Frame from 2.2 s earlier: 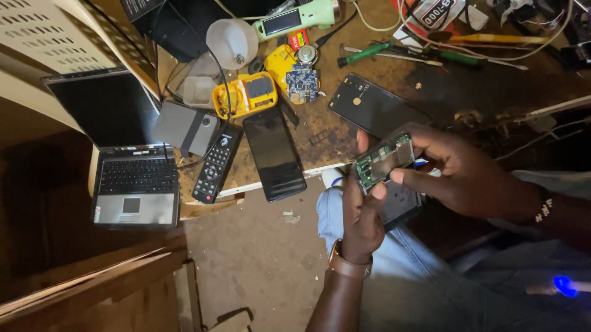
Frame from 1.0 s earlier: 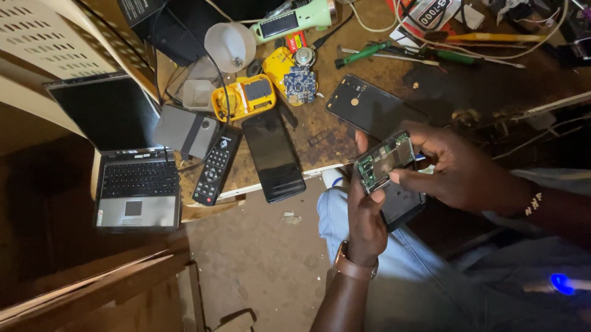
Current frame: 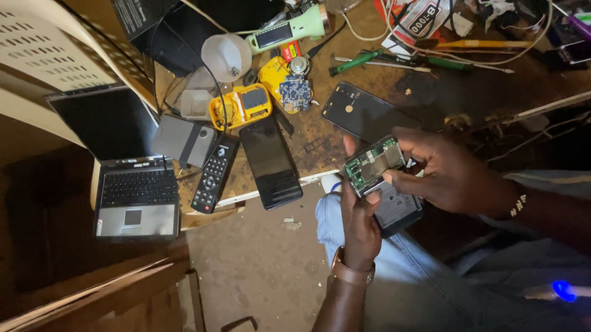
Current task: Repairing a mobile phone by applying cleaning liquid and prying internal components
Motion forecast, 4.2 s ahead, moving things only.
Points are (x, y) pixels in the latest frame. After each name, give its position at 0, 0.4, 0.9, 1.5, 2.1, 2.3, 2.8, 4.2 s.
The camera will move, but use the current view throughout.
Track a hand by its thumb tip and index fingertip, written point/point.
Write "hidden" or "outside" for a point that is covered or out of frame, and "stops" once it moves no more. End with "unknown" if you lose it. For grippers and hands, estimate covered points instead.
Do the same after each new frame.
left hand: (375, 191)/(367, 154) (377, 194)/(360, 158) (374, 187)/(371, 160) (371, 198)/(353, 143) (378, 193)/(354, 140) (377, 186)/(355, 141) (371, 185)/(341, 139) (371, 178)/(344, 137)
right hand: (385, 174)/(381, 173) (382, 174)/(368, 166) (388, 171)/(370, 165) (377, 186)/(375, 174) (379, 183)/(376, 170) (382, 182)/(378, 166) (383, 180)/(378, 171) (381, 181)/(380, 172)

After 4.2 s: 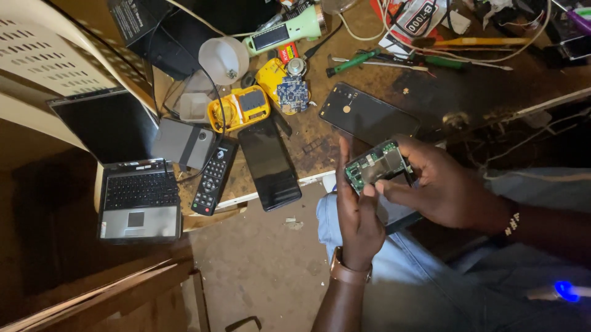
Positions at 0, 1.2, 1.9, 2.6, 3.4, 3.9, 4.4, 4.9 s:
left hand: (367, 181)/(340, 140) (373, 191)/(337, 144) (370, 189)/(341, 146) (379, 189)/(343, 141) (366, 181)/(324, 141) (368, 182)/(326, 140) (366, 181)/(324, 140) (373, 182)/(332, 140)
right hand: (379, 183)/(378, 174) (389, 181)/(372, 167) (378, 186)/(378, 173) (375, 179)/(375, 165) (385, 178)/(375, 165) (388, 172)/(387, 167) (383, 174)/(376, 134) (383, 170)/(377, 161)

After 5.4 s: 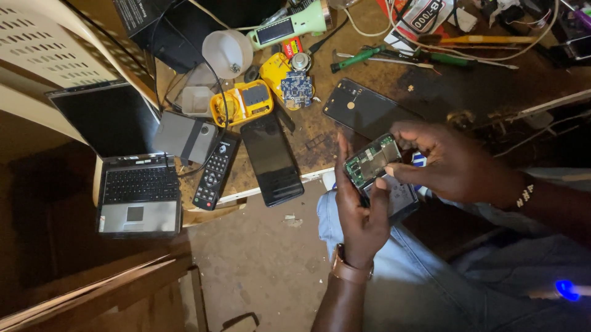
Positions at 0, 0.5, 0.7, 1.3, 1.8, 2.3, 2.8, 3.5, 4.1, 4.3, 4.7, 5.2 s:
opened smartphone with exposed circuit board and battery: (382, 180) (383, 179) (384, 178) (389, 171) (399, 192) (400, 188) (403, 182) stops
left hand: (379, 179)/(339, 137) (373, 176)/(338, 136) (370, 173)/(338, 136) (359, 197)/(331, 150) (364, 198)/(369, 186) (365, 181)/(366, 180) (372, 176)/(367, 177) (375, 175)/(372, 177) stops
right hand: (387, 168)/(388, 155) (379, 166)/(384, 163) (381, 165)/(378, 147) (398, 162)/(389, 164) (407, 179)/(395, 182) (398, 166)/(394, 170) (398, 182)/(404, 188) (406, 184)/(395, 185) (404, 185)/(395, 186) (405, 184)/(397, 187) (403, 187)/(401, 192) (404, 186)/(397, 187)

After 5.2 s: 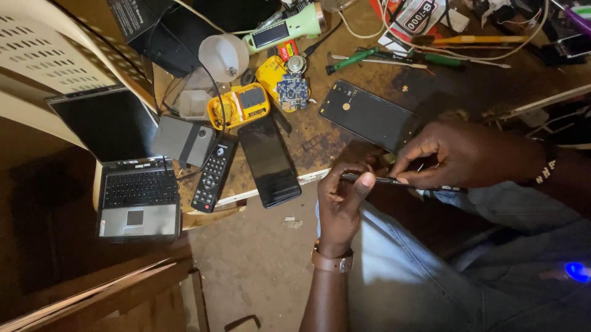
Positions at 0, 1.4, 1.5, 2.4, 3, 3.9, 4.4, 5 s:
opened smartphone with exposed circuit board and battery: (399, 182) (397, 180) (397, 180) (392, 180) (389, 178) stops
left hand: (369, 173)/(372, 176) (367, 171)/(370, 176) (366, 171)/(370, 176) (361, 169)/(363, 170) (349, 167)/(354, 172) (342, 161)/(351, 165) (341, 161)/(357, 156) (333, 160)/(355, 161)
right hand: (399, 185)/(393, 186) (400, 183)/(396, 185) (400, 182)/(397, 184) (401, 167)/(381, 154) (402, 157)/(430, 172) (397, 163)/(402, 192) (401, 162)/(398, 185) (402, 162)/(395, 185)

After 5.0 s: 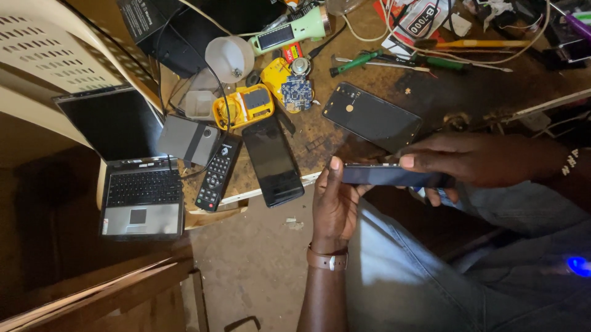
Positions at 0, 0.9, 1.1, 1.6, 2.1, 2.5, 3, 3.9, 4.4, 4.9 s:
opened smartphone with exposed circuit board and battery: (392, 175) (354, 167) (353, 176) (373, 187) (378, 187) (374, 171) (367, 170) (374, 165) (379, 161) (371, 186)
left hand: (336, 161)/(357, 162) (354, 171)/(369, 136) (351, 186)/(365, 158) (332, 182)/(362, 163) (344, 186)/(370, 165) (400, 188)/(331, 141) (391, 175)/(329, 149) (406, 186)/(333, 143) (377, 190)/(339, 137) (365, 209)/(396, 155)
right hand: (403, 164)/(396, 186) (372, 218)/(356, 156) (381, 195)/(373, 160) (388, 183)/(371, 168) (388, 185)/(372, 165) (403, 141)/(405, 167) (391, 161)/(399, 174) (395, 153)/(406, 165) (403, 136)/(406, 148) (410, 151)/(396, 120)

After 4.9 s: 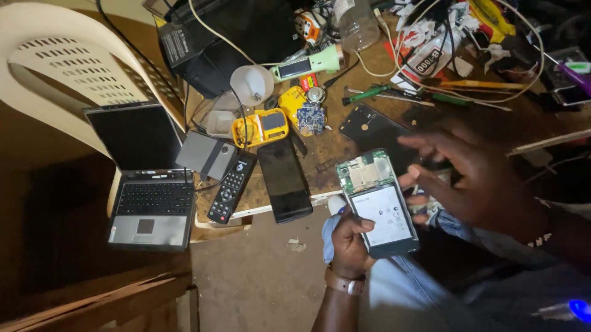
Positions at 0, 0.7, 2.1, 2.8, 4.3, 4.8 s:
opened smartphone with exposed circuit board and battery: (378, 204) (406, 213) (402, 214) (405, 215) (386, 209) (385, 207)
left hand: (372, 224)/(401, 176) (386, 213)/(400, 165) (381, 216)/(409, 184) (392, 198)/(395, 173) (348, 191)/(361, 154) (348, 195)/(362, 157)
right hand: (414, 173)/(402, 144) (394, 188)/(384, 159) (390, 188)/(380, 163) (404, 176)/(377, 160) (421, 136)/(413, 117) (439, 132)/(435, 109)

